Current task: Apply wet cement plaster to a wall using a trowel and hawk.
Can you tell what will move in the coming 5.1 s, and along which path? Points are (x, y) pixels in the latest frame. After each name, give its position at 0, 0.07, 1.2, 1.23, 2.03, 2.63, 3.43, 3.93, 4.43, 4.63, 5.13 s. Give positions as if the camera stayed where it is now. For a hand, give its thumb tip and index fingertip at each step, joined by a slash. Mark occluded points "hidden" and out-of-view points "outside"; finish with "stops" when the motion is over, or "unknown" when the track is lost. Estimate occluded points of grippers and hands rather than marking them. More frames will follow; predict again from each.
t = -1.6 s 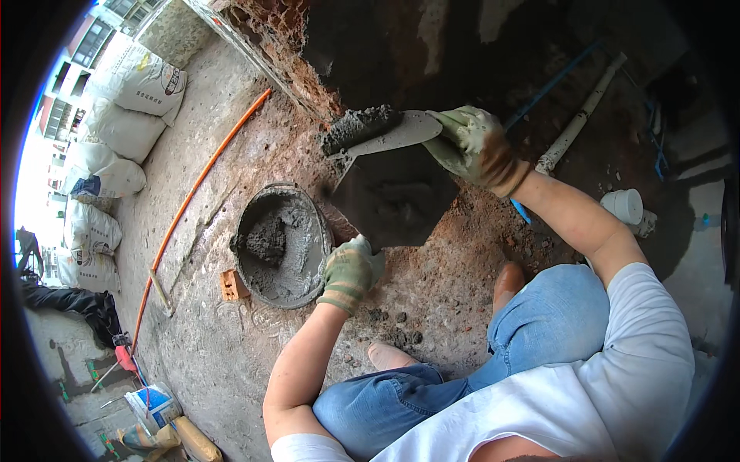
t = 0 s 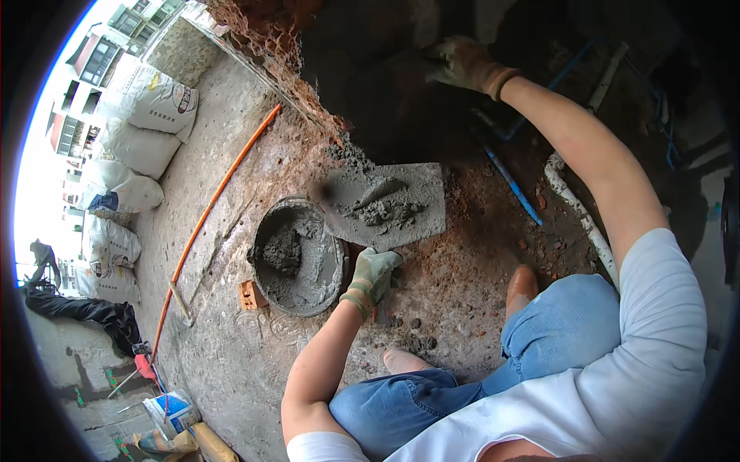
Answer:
pointed steel trowel: (399, 60) (398, 59) (406, 73) (408, 86) (344, 209) (277, 257) (314, 279) (269, 287) (286, 221) (258, 193) (326, 111)
rectangular plastering hawk: (383, 206) (382, 205) (378, 201) (379, 200) (369, 256) (356, 324) (361, 324) (305, 317) (258, 212) (293, 206) (352, 166)
left hand: (400, 257)/(396, 257) (402, 254)/(398, 254) (398, 250)/(391, 250) (396, 249)/(389, 250) (383, 312)/(385, 313) (379, 361)/(380, 366) (377, 366)/(377, 370) (342, 341)/(343, 345) (310, 266)/(321, 272) (339, 263)/(347, 266) (370, 250)/(371, 256)
right hand: (425, 75)/(427, 64) (432, 62)/(430, 53) (441, 102)/(447, 87) (443, 116)/(448, 101) (392, 225)/(401, 223) (291, 231)/(292, 231) (319, 291)/(331, 295) (292, 295)/(306, 280) (339, 219)/(326, 201) (312, 225)/(315, 201) (415, 105)/(420, 77)

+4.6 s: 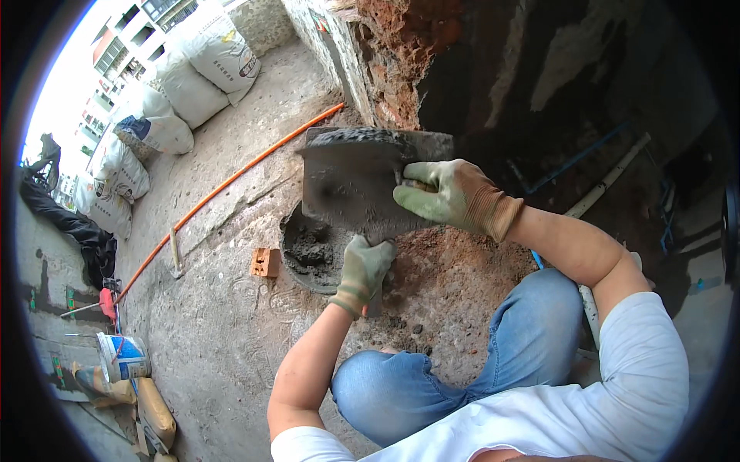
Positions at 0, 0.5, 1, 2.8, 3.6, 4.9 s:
pointed steel trowel: (370, 152) (455, 115) (442, 22) (454, 4) (474, 189) (427, 28)
rectangular plastering hawk: (368, 182) (434, 165) (425, 188) (414, 186) (403, 171) (419, 195)
left hand: (391, 243)/(395, 248) (430, 233)/(426, 240) (430, 249)/(429, 257) (425, 244)/(424, 252) (419, 235)/(416, 239) (423, 255)/(417, 258)
right hand: (408, 192)/(413, 176) (509, 134)/(516, 119) (466, 60)/(459, 61) (462, 30)/(445, 35) (511, 196)/(507, 179) (427, 63)/(438, 79)

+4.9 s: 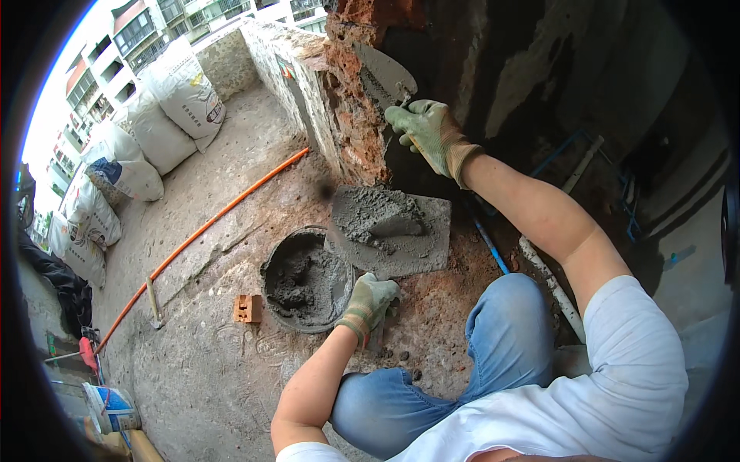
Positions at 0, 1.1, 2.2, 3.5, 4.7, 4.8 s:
pointed steel trowel: (387, 79) (426, 116) (456, 74) (410, 65) (344, 221) (331, 239)
rectangular plastering hawk: (388, 232) (387, 237) (389, 235) (399, 215) (302, 291) (282, 328)
left hand: (399, 286)/(394, 290) (398, 288)/(393, 289) (403, 281)/(402, 287) (402, 270)/(395, 271) (332, 334)/(332, 340) (319, 357)/(321, 362)
right hand: (388, 112)/(398, 126) (459, 141)/(467, 134) (485, 85)/(487, 87) (447, 109)/(443, 90) (375, 224)/(389, 215) (356, 235)/(369, 225)

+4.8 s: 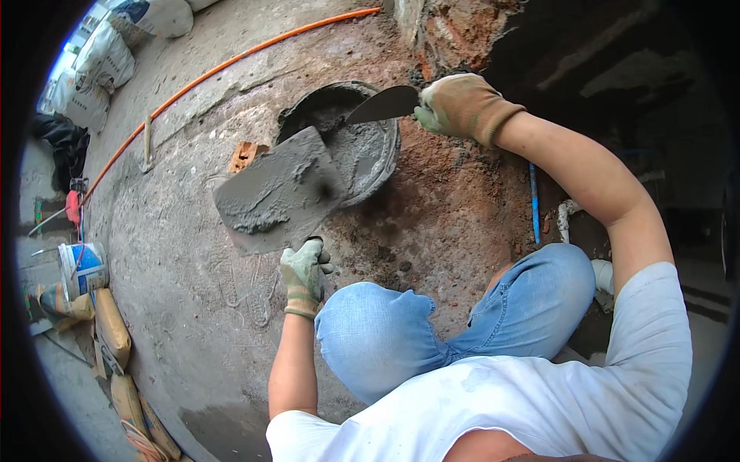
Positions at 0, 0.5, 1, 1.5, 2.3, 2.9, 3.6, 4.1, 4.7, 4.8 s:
pointed steel trowel: (387, 104) (354, 133) (332, 116) (371, 175) (318, 144) (321, 152) (317, 170) (352, 209) (313, 194) (316, 205)
rectangular plastering hawk: (281, 193) (246, 151) (268, 236) (274, 282) stops
black mortar bucket: (345, 141) (345, 141) (345, 141) (345, 141) (336, 178) (323, 181) stops
left hand: (316, 241)/(315, 246) (285, 178)/(285, 178) (313, 267)/(315, 256) (279, 188)/(275, 204) (298, 204)/(300, 209) (280, 210)/(287, 210) stops
right hand: (421, 111)/(440, 108) (380, 141)/(382, 136) (358, 109)/(366, 104) (411, 195)/(405, 189) (347, 134)/(345, 128) (368, 137)/(364, 135) (357, 149)/(358, 147) (370, 205)/(371, 204) (317, 193)/(315, 187) (345, 199)/(340, 196)

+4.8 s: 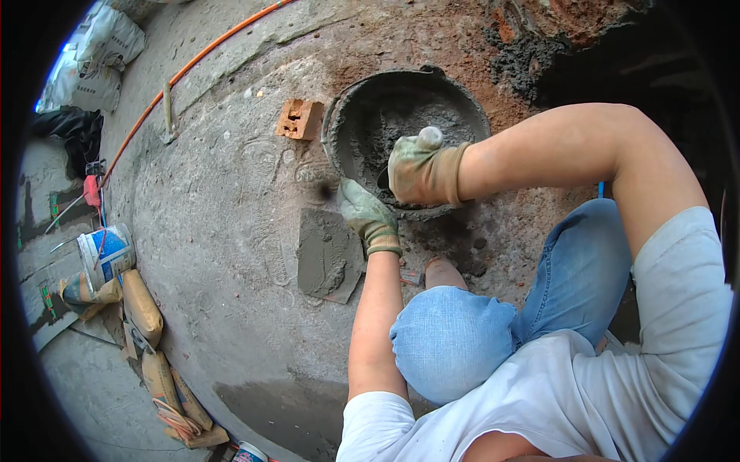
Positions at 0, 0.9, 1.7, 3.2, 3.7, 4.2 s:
pointed steel trowel: (391, 171) (411, 143) (427, 105) (387, 97) (443, 102) (421, 193)
right hand: (427, 165)/(421, 161) (446, 157)/(444, 152) (461, 127)/(459, 121) (436, 104)/(439, 94) (493, 118)/(484, 108) (436, 190)/(437, 188)

